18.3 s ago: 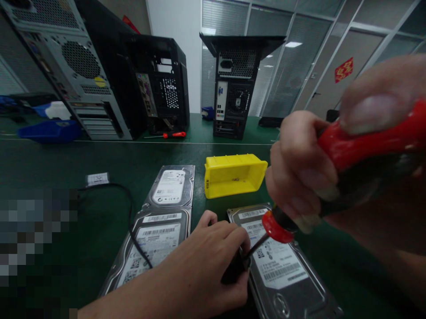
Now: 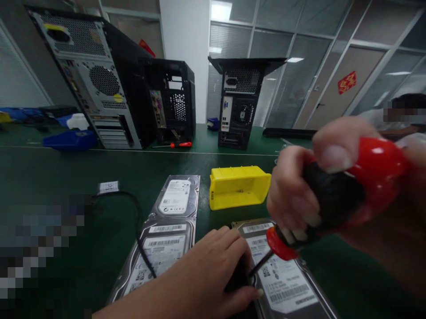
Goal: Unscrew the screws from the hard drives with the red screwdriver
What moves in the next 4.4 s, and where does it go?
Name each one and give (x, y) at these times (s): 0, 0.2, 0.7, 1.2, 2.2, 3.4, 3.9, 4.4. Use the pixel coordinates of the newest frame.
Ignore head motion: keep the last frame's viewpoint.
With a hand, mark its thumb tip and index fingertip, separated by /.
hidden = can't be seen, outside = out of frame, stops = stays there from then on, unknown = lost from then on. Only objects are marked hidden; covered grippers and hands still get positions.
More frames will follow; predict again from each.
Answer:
red and black screwdriver: hidden hidden (347, 206) outside (299, 190) (302, 197) stops
bare hard drive with white label: (282, 278) (284, 275) (285, 269) (292, 273) stops
left hand: (256, 301)/(253, 270) (255, 297)/(255, 268) (246, 283)/(247, 267) (236, 238)/(237, 228) (224, 228)/(227, 231) (219, 227)/(224, 212) (216, 225)/(215, 201) (216, 226)/(218, 200)

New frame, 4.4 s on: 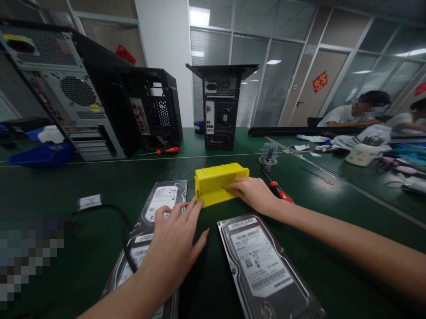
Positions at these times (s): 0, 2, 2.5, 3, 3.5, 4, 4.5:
bare hard drive with white label: (261, 264) (264, 264) (250, 247) (247, 241) (241, 238) stops
left hand: (202, 228)/(203, 202) outside/(249, 221) outside/(236, 205) outside/(233, 204) (225, 271)/(218, 189) (227, 256)/(224, 198) (226, 234)/(225, 200)

